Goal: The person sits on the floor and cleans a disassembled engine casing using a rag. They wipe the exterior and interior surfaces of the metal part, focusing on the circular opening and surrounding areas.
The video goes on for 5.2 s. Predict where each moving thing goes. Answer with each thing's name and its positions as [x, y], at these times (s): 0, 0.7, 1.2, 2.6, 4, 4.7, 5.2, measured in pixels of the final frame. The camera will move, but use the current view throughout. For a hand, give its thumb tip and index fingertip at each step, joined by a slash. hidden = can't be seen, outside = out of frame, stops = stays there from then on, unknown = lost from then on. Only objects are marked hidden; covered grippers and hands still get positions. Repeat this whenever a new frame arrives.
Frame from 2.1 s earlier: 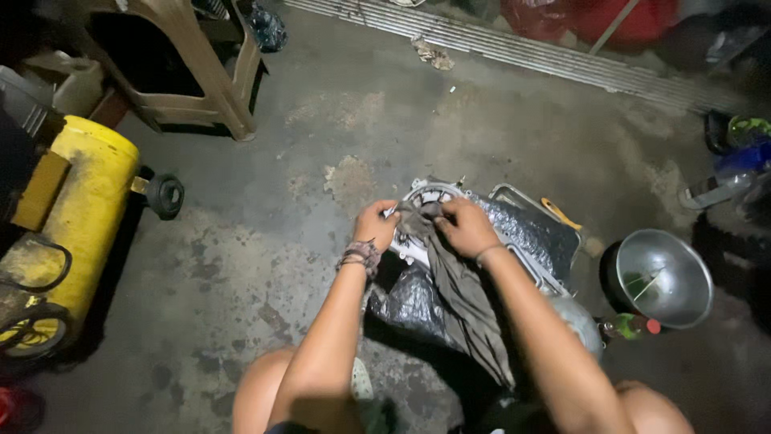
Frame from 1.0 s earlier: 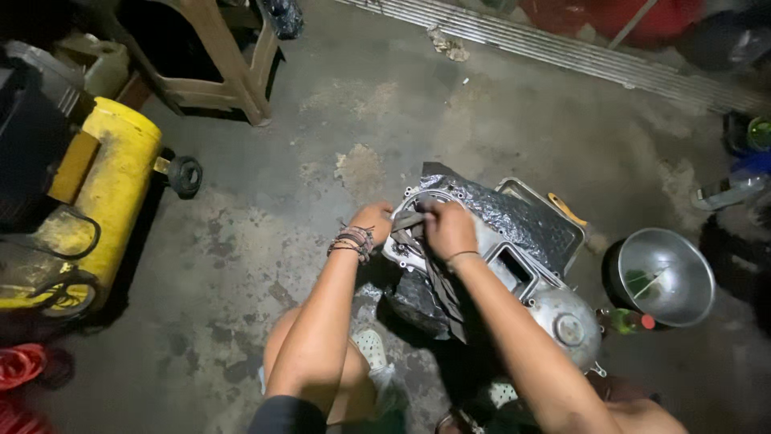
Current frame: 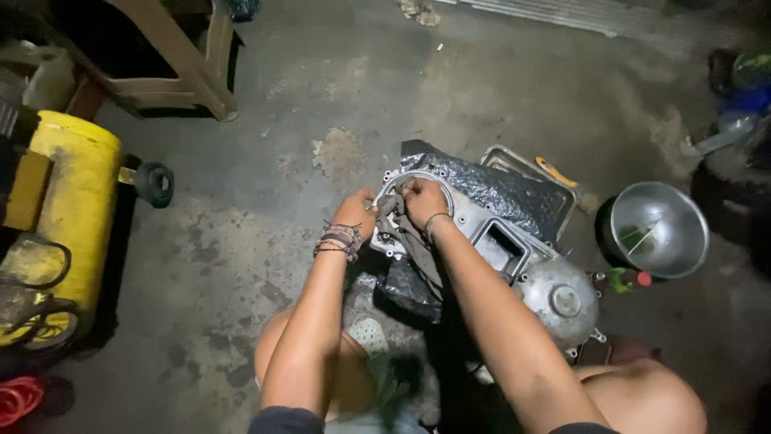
right hand: [403, 193]/[404, 190] [411, 196]/[410, 193] [410, 189]/[410, 190] [411, 195]/[412, 192] [424, 190]/[429, 186] [409, 200]/[412, 197] [401, 187]/[400, 186]

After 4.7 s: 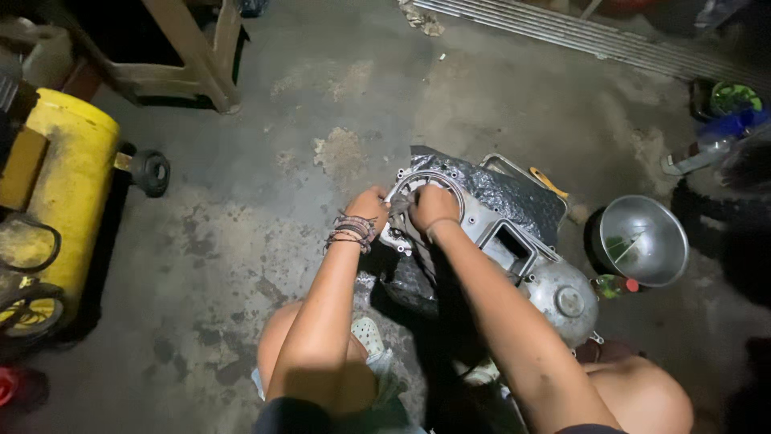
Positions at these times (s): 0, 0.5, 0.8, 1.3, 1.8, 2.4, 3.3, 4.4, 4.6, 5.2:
gray cloth rag: [417, 241] [416, 240] [430, 247] [437, 268] [480, 271] [454, 277] [437, 269] [428, 257] [440, 270] [442, 268]
right hand: [416, 199]/[420, 197] [411, 186]/[409, 185] [418, 186]/[418, 185] [401, 220]/[403, 213] [388, 220]/[400, 210] [400, 224]/[403, 215] [408, 216]/[412, 208] [414, 217]/[410, 215] [412, 213]/[405, 208] [422, 221]/[430, 220]

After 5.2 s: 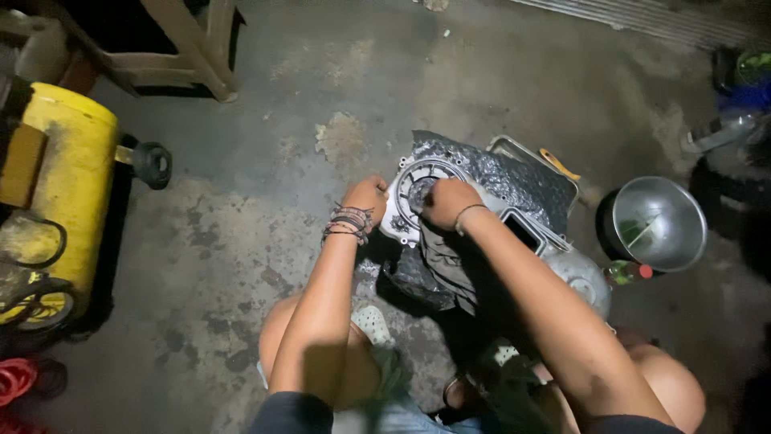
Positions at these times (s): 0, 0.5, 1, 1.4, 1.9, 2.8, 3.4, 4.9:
gray cloth rag: [443, 256] [430, 247] [432, 251] [437, 258] [463, 271] [444, 264] [443, 256] [498, 263]
right hand: [422, 208]/[430, 206] [410, 197]/[415, 199] [410, 196]/[416, 198] [417, 201]/[416, 202] [414, 217]/[413, 216] [409, 207]/[419, 206] [413, 205]/[415, 199] [415, 209]/[416, 212]

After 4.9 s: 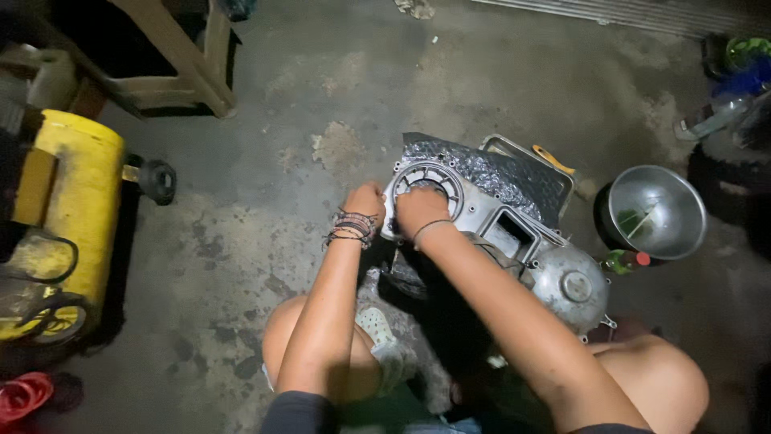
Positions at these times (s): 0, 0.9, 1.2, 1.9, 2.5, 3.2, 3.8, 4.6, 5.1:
gray cloth rag: [492, 256] [449, 270] [502, 267] [444, 255] [438, 256] [427, 242] [432, 244] [431, 252] [432, 242]
right hand: [408, 206]/[409, 210] [417, 224]/[408, 214] [411, 201]/[401, 189] [416, 194]/[401, 193] [413, 197]/[403, 193] [408, 198]/[405, 194] [419, 184]/[414, 176] [419, 194]/[415, 177] [415, 189]/[419, 178]

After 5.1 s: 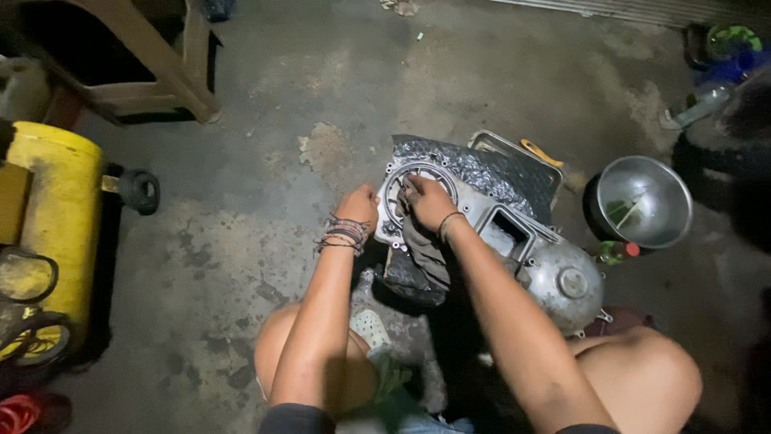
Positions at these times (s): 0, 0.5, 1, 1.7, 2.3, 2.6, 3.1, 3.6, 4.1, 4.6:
gray cloth rag: [424, 247] [487, 265] [422, 247] [416, 239] [478, 263] [482, 271] [425, 252] [425, 253] [464, 268] [444, 268]
right hand: [405, 195]/[408, 183] [411, 199]/[423, 182] [416, 195]/[420, 196] [412, 183]/[418, 178] [397, 193]/[402, 181] [393, 186]/[401, 180] [432, 201]/[425, 182] [428, 188]/[431, 190] [467, 202]/[458, 187] [444, 199]/[448, 198]

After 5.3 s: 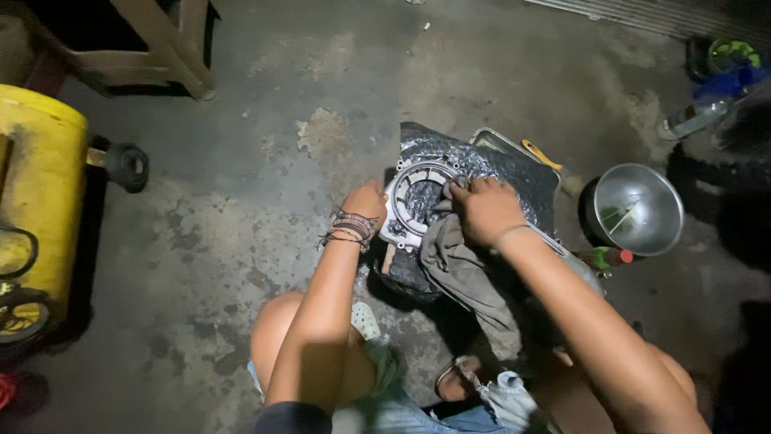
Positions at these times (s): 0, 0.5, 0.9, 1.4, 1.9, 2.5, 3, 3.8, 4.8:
gray cloth rag: [464, 268] [456, 275] [468, 267] [459, 270] [443, 274] [433, 264] [452, 280] [450, 275] [524, 226]
silver metal engine casing: [496, 227] [499, 225] [494, 229] [495, 225] [500, 231] [493, 229] [499, 227] [496, 228] [474, 248]
left hand: [383, 195]/[378, 198] [383, 195]/[377, 199] [375, 194]/[369, 200] [376, 194]/[368, 200] [374, 195]/[369, 200] [376, 194]/[370, 199] [376, 196]/[370, 201] [374, 194]/[369, 198] [470, 262]/[469, 260]
right hand: [469, 208]/[452, 193] [450, 198]/[453, 201] [467, 190]/[468, 185] [449, 196]/[450, 195] [433, 246]/[451, 215] [432, 235]/[427, 224] [438, 240]/[452, 211] [434, 227]/[443, 223] [594, 171]/[582, 158]

